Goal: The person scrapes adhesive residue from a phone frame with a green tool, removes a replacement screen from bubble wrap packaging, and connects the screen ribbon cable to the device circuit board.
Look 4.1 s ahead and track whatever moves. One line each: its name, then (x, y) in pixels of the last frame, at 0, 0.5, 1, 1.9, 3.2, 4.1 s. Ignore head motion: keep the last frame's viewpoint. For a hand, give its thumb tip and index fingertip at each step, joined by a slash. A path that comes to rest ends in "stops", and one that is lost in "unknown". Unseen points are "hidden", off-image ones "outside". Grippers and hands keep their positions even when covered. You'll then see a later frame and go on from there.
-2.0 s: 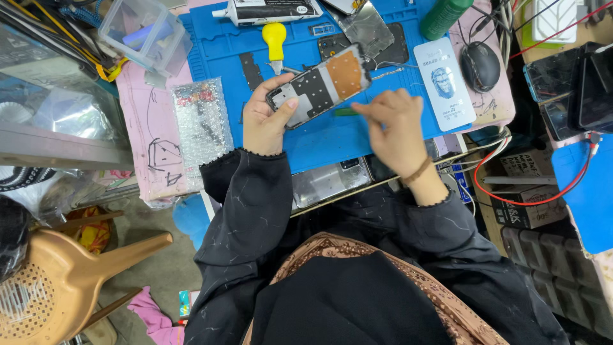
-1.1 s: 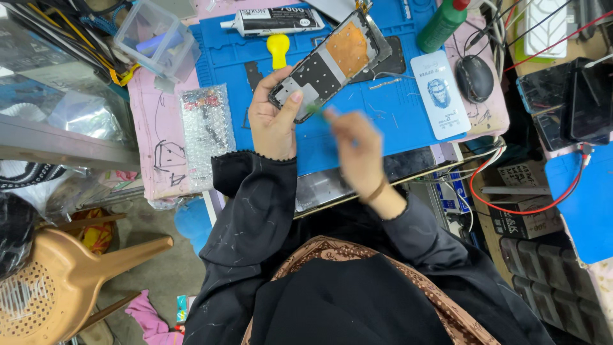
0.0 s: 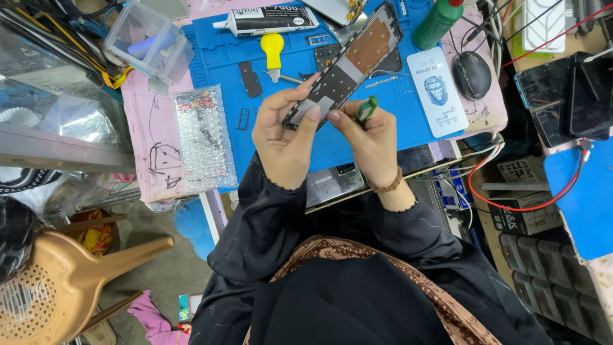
phone frame with copper patch: (343, 67) (288, 93) (266, 101) (283, 121) (291, 120) (279, 116)
small green brush: (365, 112) (389, 102) (330, 133) (326, 141) (329, 90) (314, 114)
left hand: (316, 112)/(304, 90) (309, 109)/(308, 79) (276, 104)/(286, 79) (284, 118)/(289, 105) (295, 117)/(297, 107) (279, 112)/(276, 98)
right hand: (333, 115)/(333, 117) (369, 100)/(364, 101) (348, 148)/(343, 135) (342, 153)/(335, 142) (343, 100)/(342, 94) (332, 121)/(327, 114)

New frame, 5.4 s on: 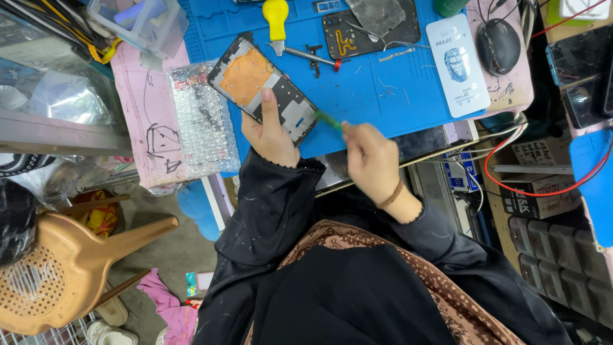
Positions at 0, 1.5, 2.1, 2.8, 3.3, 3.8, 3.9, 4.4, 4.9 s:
phone frame with copper patch: (265, 90) (256, 88) (287, 95) (293, 95) (286, 97) (292, 96) (294, 99) (293, 98) (289, 99)
small green brush: (334, 124) (328, 132) (322, 141) (306, 127) (297, 132) (293, 132) (315, 147) (309, 133) (301, 126)
left hand: (265, 93)/(264, 79) (193, 111)/(248, 56) (224, 108)/(287, 69) (240, 96)/(299, 71) (232, 96)/(289, 67) (241, 91)/(300, 67) (243, 92)/(300, 68) (242, 94)/(298, 67) (243, 93)/(298, 73)
right hand: (350, 134)/(345, 130) (344, 141)/(339, 133) (337, 149)/(330, 139) (324, 136)/(318, 126) (316, 140)/(309, 133) (313, 144)/(303, 131) (328, 157)/(324, 148) (321, 140)/(315, 131) (319, 131)/(314, 122)

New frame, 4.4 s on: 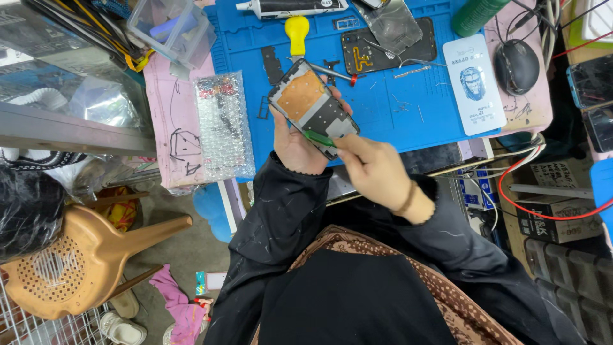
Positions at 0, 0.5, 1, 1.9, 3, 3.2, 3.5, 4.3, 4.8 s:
phone frame with copper patch: (313, 108) (310, 109) (310, 110) (315, 114) (325, 113) (323, 111) stops
small green brush: (327, 142) (320, 134) (308, 94) (361, 131) (361, 63) (347, 77) (349, 70) (367, 134) (363, 129)
left hand: (266, 103)/(320, 80) (267, 102)/(319, 85) (277, 107)/(309, 81) (270, 103)/(325, 82) (285, 99)/(336, 83) (282, 99)/(330, 86) (281, 98)/(331, 82) (278, 95)/(327, 78) (280, 95)/(327, 77)
right hand: (338, 148)/(333, 140) (337, 140)/(332, 131) (327, 112)/(323, 100) (379, 141)/(373, 132) (372, 73)/(371, 67) (357, 87)/(354, 80) (366, 83)/(364, 73) (382, 142)/(376, 137) (377, 135)/(371, 127)

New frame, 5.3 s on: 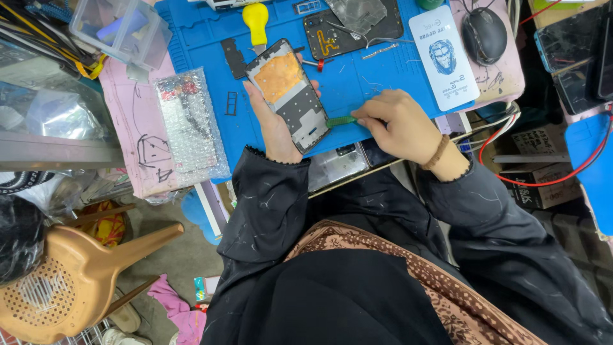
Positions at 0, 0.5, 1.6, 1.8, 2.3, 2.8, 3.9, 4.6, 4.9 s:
small green brush: (346, 120) (335, 90) (337, 113) (345, 124) (345, 124) (352, 127) (355, 124) (340, 113) (359, 116)
left hand: (243, 82)/(293, 57) (245, 81)/(288, 56) (257, 87)/(294, 59) (255, 87)/(292, 60) (254, 90)/(290, 63) (256, 89)/(289, 64) stops
right hand: (362, 121)/(356, 118) (353, 92)/(345, 86) (356, 131)/(345, 113) (362, 141)/(351, 123) (366, 146)/(352, 121) (371, 143)/(357, 127) (373, 137)/(363, 123) (356, 127)/(348, 113) (374, 128)/(368, 115)

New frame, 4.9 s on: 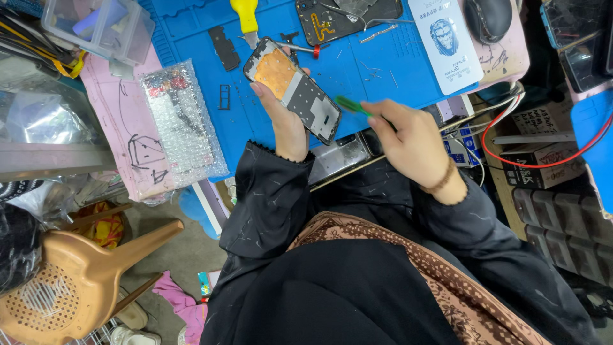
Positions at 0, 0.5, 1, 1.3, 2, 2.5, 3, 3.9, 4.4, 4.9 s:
small green brush: (357, 108) (370, 95) (340, 106) (332, 104) (346, 99) (328, 103) (332, 96) (387, 85) (371, 84) (327, 85)
left hand: (253, 87)/(284, 54) (248, 84)/(283, 51) (258, 102)/(284, 60) (263, 104)/(287, 64) (254, 98)/(280, 57) (267, 97)/(295, 65) (270, 94)/(292, 57) (236, 83)/(272, 47) (238, 84)/(266, 47) (244, 84)/(276, 47)
right hand: (374, 121)/(367, 108) (367, 116)/(369, 99) (341, 113)/(346, 107) (337, 113)/(347, 113) (343, 110)/(347, 100) (334, 113)/(341, 111) (336, 111)/(339, 106) (358, 105)/(371, 104) (366, 92)/(356, 97) (321, 93)/(324, 85)

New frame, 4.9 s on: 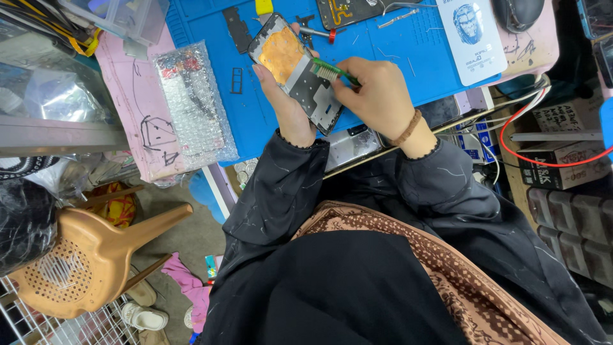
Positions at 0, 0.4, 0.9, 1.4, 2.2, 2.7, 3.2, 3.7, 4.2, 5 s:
phone frame with copper patch: (296, 74) (299, 75) (293, 73) (295, 70) (292, 69) (283, 69) (275, 75) (286, 71) (280, 73) (286, 78)
small green brush: (339, 73) (336, 72) (350, 71) (329, 72) (346, 102) (334, 108) (326, 105) (292, 111) (302, 126) (343, 59)
left hand: (254, 69)/(288, 31) (256, 68)/(287, 29) (245, 66)/(281, 29) (254, 67)/(286, 28) (247, 67)/(272, 26) (234, 68)/(266, 23) (219, 85)/(259, 29) (228, 73)/(280, 23) (221, 78)/(270, 23) (227, 81)/(259, 26)
right hand: (333, 81)/(337, 73) (337, 80)/(343, 74) (343, 81)/(346, 70) (335, 80)/(341, 72) (375, 120)/(350, 93) (358, 132)/(341, 98) (360, 126)/(335, 98) (326, 134)/(301, 102) (332, 142)/(307, 118) (372, 85)/(354, 51)

